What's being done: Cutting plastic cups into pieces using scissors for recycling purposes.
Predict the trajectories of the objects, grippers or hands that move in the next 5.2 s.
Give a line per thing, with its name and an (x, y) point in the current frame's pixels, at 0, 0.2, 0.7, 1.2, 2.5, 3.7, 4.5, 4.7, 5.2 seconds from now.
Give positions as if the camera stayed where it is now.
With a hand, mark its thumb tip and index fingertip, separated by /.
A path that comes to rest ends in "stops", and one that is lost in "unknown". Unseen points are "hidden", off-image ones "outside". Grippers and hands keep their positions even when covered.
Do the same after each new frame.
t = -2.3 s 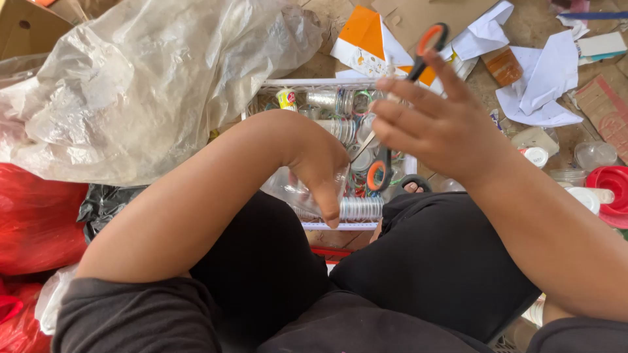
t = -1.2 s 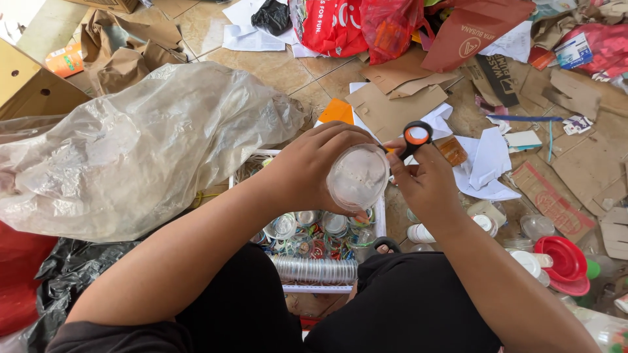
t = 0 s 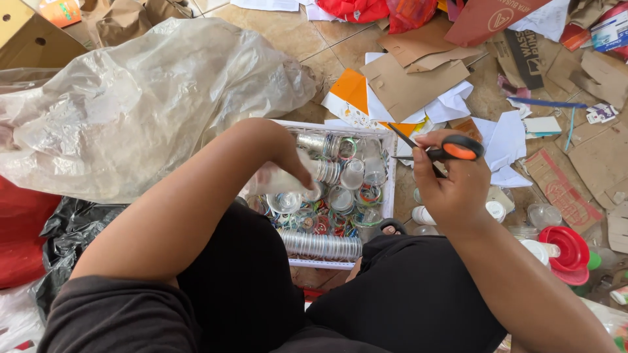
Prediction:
black and orange scissors: (430, 155) (425, 146) (415, 150) (405, 142) (449, 121) (432, 128) (376, 162) (378, 160) (382, 157)
clear plastic cup: (285, 179) (327, 174) (377, 163) (386, 163) (373, 149) (369, 165) (344, 132) (345, 136) (347, 139)
left hand: (307, 184)/(288, 152) (346, 194)/(342, 170) (380, 208)/(389, 154) (383, 205)/(398, 130) (352, 175)/(383, 110) (375, 155)/(379, 143) (345, 109)/(355, 100) (342, 114)/(347, 105) (352, 112)/(346, 105)
right hand: (416, 150)/(420, 144) (411, 142)/(418, 137) (403, 148)/(417, 140) (405, 160)/(397, 152) (418, 163)/(417, 140) (385, 150)/(407, 138) (392, 206)/(366, 194) (388, 208)/(369, 195) (376, 211)/(375, 194)

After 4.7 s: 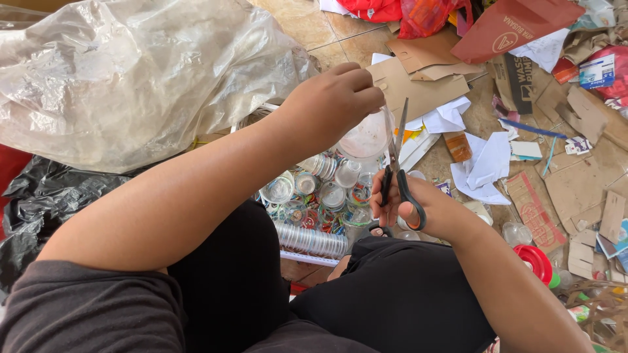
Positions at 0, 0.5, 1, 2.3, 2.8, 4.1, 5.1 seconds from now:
black and orange scissors: (394, 161) (398, 158) (403, 159) (394, 166) (397, 163) (402, 155) (428, 153)
clear plastic cup: (365, 132) (367, 136) (371, 135) (356, 142) (357, 147) (366, 119) (407, 105)
left hand: (365, 110)/(372, 102) (376, 109)/(372, 101) (381, 107)/(374, 100) (369, 119)/(395, 65) (371, 127)/(398, 72) (369, 95)/(343, 34) (403, 125)/(405, 60)
right hand: (406, 208)/(375, 195) (388, 211)/(383, 194) (398, 210)/(383, 193) (390, 223)/(391, 202) (391, 222)/(392, 203) (386, 199)/(394, 190) (391, 210)/(399, 184)

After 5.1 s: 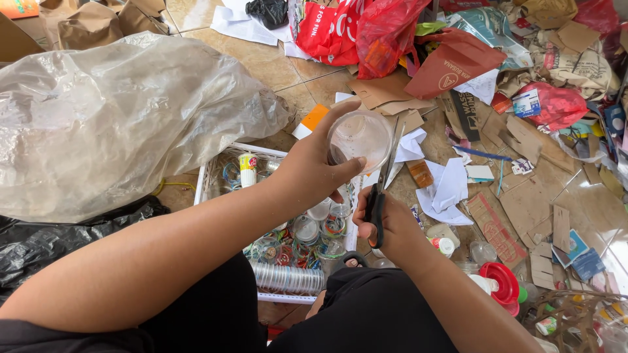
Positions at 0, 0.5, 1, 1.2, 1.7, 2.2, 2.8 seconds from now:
black and orange scissors: (382, 181) (383, 182) (379, 185) (380, 182) (379, 182) (373, 190) (367, 192)
clear plastic cup: (359, 142) (357, 153) (352, 153) (354, 152) (352, 153) (341, 162) (338, 174)
left hand: (357, 160)/(355, 104) (349, 173)/(351, 117) (336, 164)/(345, 122) (335, 163)/(342, 123) (337, 165)/(338, 124) (321, 172)/(334, 138) (317, 175)/(338, 153)
right hand: (353, 235)/(360, 210) (356, 233)/(366, 212) (377, 242)/(358, 213) (370, 237)/(362, 215) (365, 234)/(365, 214) (367, 241)/(371, 226) (368, 242)/(372, 226)

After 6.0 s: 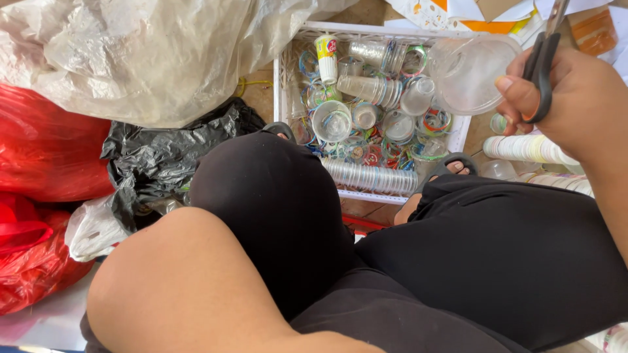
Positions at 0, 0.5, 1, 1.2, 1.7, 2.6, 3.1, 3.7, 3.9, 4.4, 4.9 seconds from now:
black and orange scissors: (548, 37) (540, 50) (559, 74) (555, 71) (497, 111) (518, 118) (525, 121) (511, 127) (531, 100) (542, 76) (539, 79)
clear plastic cup: (473, 74) (463, 87) (475, 125) (477, 130) (443, 44) (456, 83) (462, 86) (466, 115) (474, 67) (480, 125) (462, 139)
right hand: (507, 87)/(515, 84) (495, 98)/(504, 105) (512, 129)/(522, 129) (511, 128)/(518, 125) (495, 174)/(467, 151) (549, 211)/(474, 179) (558, 215)/(478, 183) (538, 210)/(479, 187) (493, 184)/(477, 156) (502, 124)/(495, 136) (498, 142)/(487, 137)

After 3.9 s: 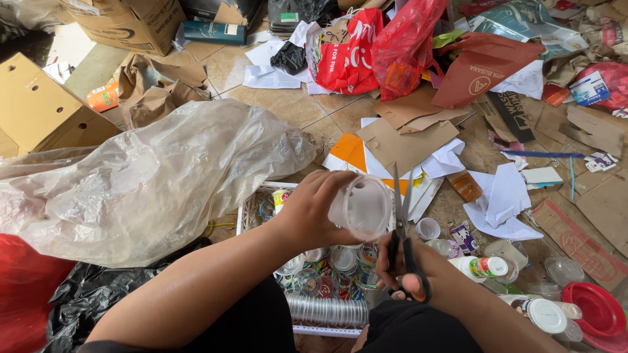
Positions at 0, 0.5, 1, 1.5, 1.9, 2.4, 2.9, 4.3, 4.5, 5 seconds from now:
black and orange scissors: (401, 226) (410, 210) (407, 212) (388, 239) (398, 234) (392, 237) (395, 237) (400, 243) stops
clear plastic cup: (361, 208) (373, 242) (364, 252) (351, 202) (371, 204) (358, 209) (362, 215) stops
left hand: (364, 233)/(355, 177) (370, 274)/(376, 218) (353, 290)/(371, 233) (380, 229)/(349, 171) (376, 237)/(364, 175) (377, 242)/(364, 178) (377, 244)/(368, 185) (372, 257)/(372, 195) (373, 255)/(373, 194) (374, 251)/(371, 195)
right hand: (391, 284)/(382, 265) (396, 241)/(396, 249) (392, 253)/(390, 251) (407, 292)/(369, 272) (413, 283)/(379, 282) (416, 290)/(378, 288) (408, 291)/(387, 282) (425, 295)/(397, 295) (431, 295)/(393, 291) (410, 289)/(389, 290)

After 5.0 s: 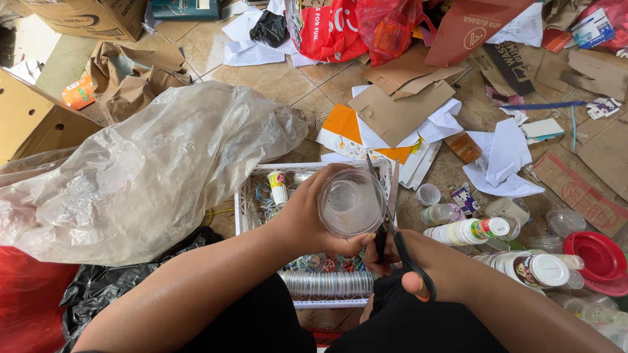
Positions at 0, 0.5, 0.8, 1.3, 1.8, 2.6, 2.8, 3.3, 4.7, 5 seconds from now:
black and orange scissors: (389, 225) (385, 219) (386, 220) (387, 224) (391, 226) (394, 227) (393, 232) (392, 238) (389, 242) (388, 242)
clear plastic cup: (351, 203) (349, 198) (350, 200) (350, 207) (348, 207) (353, 214) (350, 218) (348, 224) (347, 239) (347, 241)
left hand: (363, 237)/(356, 176) (365, 233)/(352, 172) (365, 234)/(354, 169) (361, 246)/(361, 177) (359, 247)/(357, 181) (362, 256)/(364, 188) (352, 259)/(363, 188) (347, 268)/(363, 201) (331, 276)/(358, 235) (330, 277)/(357, 238)
right hand: (400, 280)/(382, 274) (405, 275)/(382, 270) (382, 280)/(382, 269) (402, 286)/(387, 274) (419, 288)/(392, 269) (425, 291)/(389, 278) (410, 294)/(399, 272) (423, 300)/(393, 282) (434, 297)/(411, 282) (431, 296)/(411, 284)

